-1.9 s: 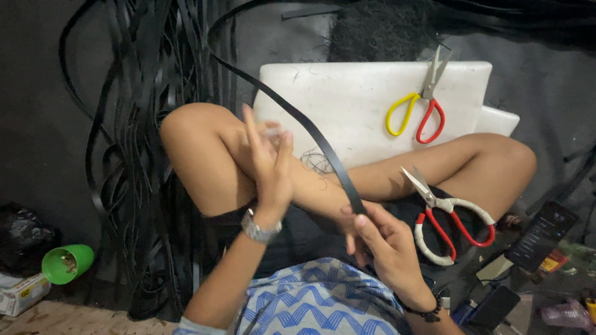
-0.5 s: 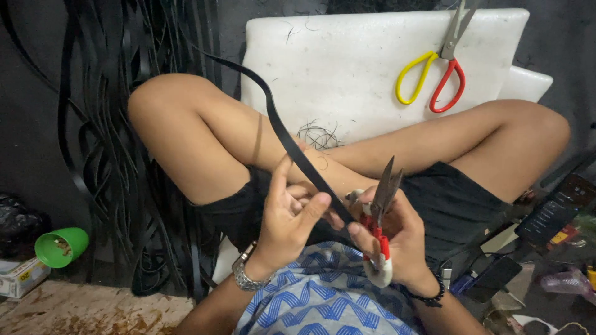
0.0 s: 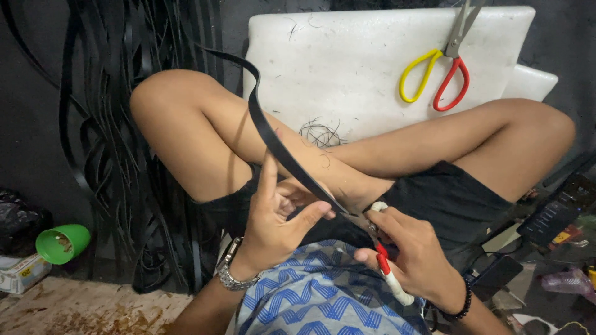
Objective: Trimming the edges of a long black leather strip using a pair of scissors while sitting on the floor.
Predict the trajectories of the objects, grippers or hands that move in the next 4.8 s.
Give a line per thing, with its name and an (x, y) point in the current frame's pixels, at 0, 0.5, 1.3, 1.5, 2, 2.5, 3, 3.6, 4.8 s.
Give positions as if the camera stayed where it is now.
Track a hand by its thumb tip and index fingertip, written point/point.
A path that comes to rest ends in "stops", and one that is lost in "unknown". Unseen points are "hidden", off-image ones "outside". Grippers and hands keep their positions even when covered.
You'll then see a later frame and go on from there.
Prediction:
long black leather strip: (266, 133) (267, 119) (268, 112) (269, 110) (271, 107) (276, 108) (281, 110) (287, 117) (295, 116)
scissors with red and white taped handles: (375, 242) (374, 237) (380, 247) (381, 247) (383, 247) (385, 243) (382, 242) (399, 241) (385, 243)
left hand: (325, 205)/(277, 133) (327, 201)/(281, 130) (328, 198)/(289, 125) (329, 198)/(288, 121) (332, 198)/(291, 123) (336, 201)/(296, 125) (338, 208)/(302, 135) (345, 219)/(313, 144) (338, 196)/(329, 148)
right hand: (356, 253)/(364, 220) (355, 244)/(365, 217) (357, 250)/(365, 224) (356, 250)/(368, 233) (357, 249)/(366, 231) (357, 248)/(364, 223) (355, 246)/(363, 222) (372, 237)/(371, 225) (360, 238)/(364, 228)

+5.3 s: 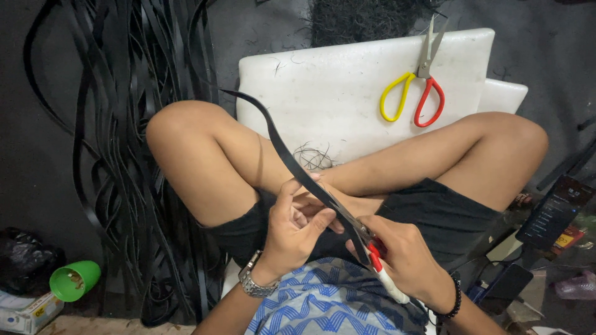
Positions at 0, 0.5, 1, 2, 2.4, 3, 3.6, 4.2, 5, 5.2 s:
long black leather strip: (277, 142) (277, 143) (285, 143) (274, 145) (268, 145) (265, 146) (264, 148) (280, 149) (276, 153) (276, 153)
scissors with red and white taped handles: (370, 247) (367, 248) (367, 246) (384, 232) (368, 237) (364, 246) stops
left hand: (333, 215)/(319, 177) (330, 213)/(315, 174) (334, 218)/(322, 176) (307, 200)/(304, 174) (312, 202)/(305, 179) (316, 205)/(306, 185) (315, 208)/(300, 177) (325, 216)/(313, 183) (303, 199)/(302, 191) (303, 199)/(301, 195)
right hand: (350, 251)/(356, 234) (351, 252)/(351, 241) (353, 245)/(355, 235) (364, 227)/(362, 236) (347, 243)/(355, 231) (350, 241)/(358, 244) (350, 241)/(357, 241) (348, 241)/(359, 244) stops

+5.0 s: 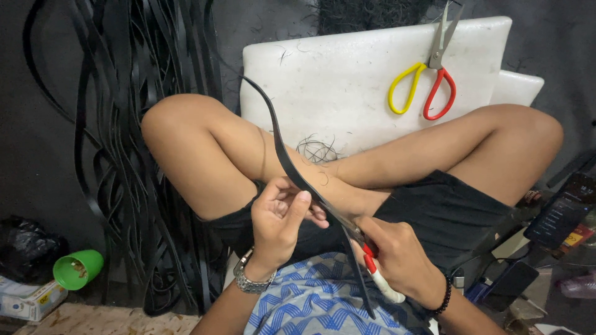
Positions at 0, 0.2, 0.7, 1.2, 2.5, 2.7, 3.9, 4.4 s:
long black leather strip: (280, 149) (280, 149) (279, 151) (281, 153) (286, 153) (293, 155) (285, 154) (290, 152)
scissors with red and white taped handles: (364, 246) (364, 245) (366, 245) (367, 245) (379, 237) (374, 243) (363, 244) (363, 243)
left hand: (306, 197)/(306, 188) (307, 198)/(305, 192) (312, 203)/(305, 193) (317, 207)/(309, 198) (320, 211)/(312, 203) (314, 208)/(313, 196) (312, 205)/(308, 198) (317, 210)/(312, 203)
right hand: (348, 243)/(361, 244) (348, 243)/(359, 246) (351, 242)/(361, 242) (348, 240)/(360, 239) (355, 232)/(358, 235) (352, 240)/(353, 241) (348, 239)/(359, 242) (348, 237)/(361, 240)

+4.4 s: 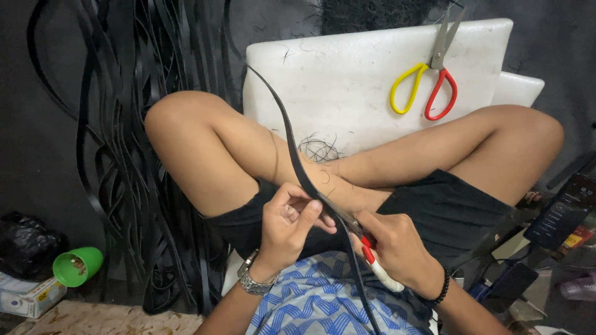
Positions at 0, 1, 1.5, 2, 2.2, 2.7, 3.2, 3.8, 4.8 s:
long black leather strip: (292, 151) (287, 146) (283, 146) (291, 147) (293, 147) (275, 146) (276, 138) (283, 140) (281, 144)
scissors with red and white taped handles: (364, 241) (391, 221) (370, 243) (368, 242) (368, 241) (388, 240) (385, 235) (372, 241) (379, 188)
left hand: (319, 208)/(314, 201) (320, 206)/(313, 179) (327, 213)/(312, 185) (330, 215)/(319, 187) (331, 217)/(319, 186) (316, 202)/(298, 170) (316, 205)/(287, 152) (326, 209)/(300, 162) (322, 206)/(313, 173)
right hand: (350, 235)/(362, 239) (371, 216)/(365, 223) (353, 241)/(362, 232) (353, 238)/(354, 221) (353, 234)/(365, 237) (363, 239)/(366, 240) (364, 229)/(367, 222) (355, 235)/(367, 237) (368, 186)/(384, 177)

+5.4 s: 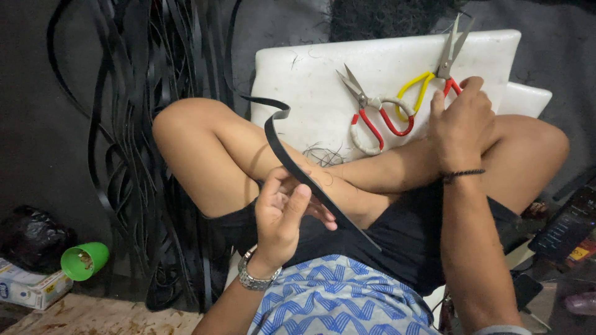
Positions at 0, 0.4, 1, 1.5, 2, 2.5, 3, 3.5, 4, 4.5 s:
long black leather strip: (276, 145) (280, 146) (291, 136) (303, 136) (256, 142) stops
scissors with yellow and red handles: (440, 77) (437, 79) (468, 142) (388, 200) (372, 241) (372, 240) (373, 242) (376, 243) stops
left hand: (302, 188)/(307, 172) (304, 185)/(310, 168) (320, 186)/(317, 156) (341, 204)/(328, 161) (317, 208)/(286, 152) (318, 211)/(286, 154) (319, 210)/(287, 154) stops
right hand: (438, 94)/(463, 87) (418, 98)/(451, 74) (418, 148)/(438, 123) (355, 217)/(366, 184) (353, 257)/(359, 228) (354, 260)/(361, 233) (354, 258)/(360, 234) (356, 258)/(363, 236) (357, 255)/(365, 237) (359, 253)/(369, 243)

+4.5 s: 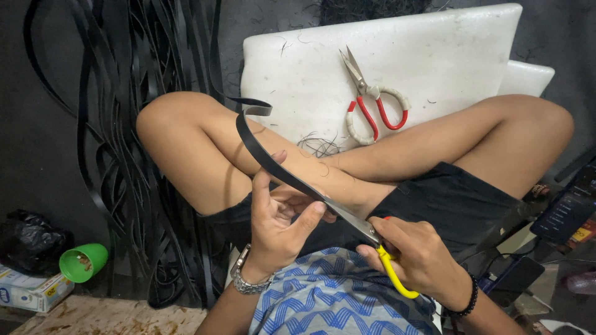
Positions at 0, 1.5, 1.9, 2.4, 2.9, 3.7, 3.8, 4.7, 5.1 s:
long black leather strip: (250, 142) (265, 143) (266, 142) (262, 146) (264, 149) (262, 149) (263, 149) stops
left hand: (320, 208)/(282, 150) (333, 219)/(304, 161) (333, 216)/(304, 158) (310, 201)/(306, 187) (316, 204)/(314, 191) (317, 204)/(314, 191) (318, 204)/(313, 193) (315, 204)/(309, 196) (314, 202)/(308, 193)

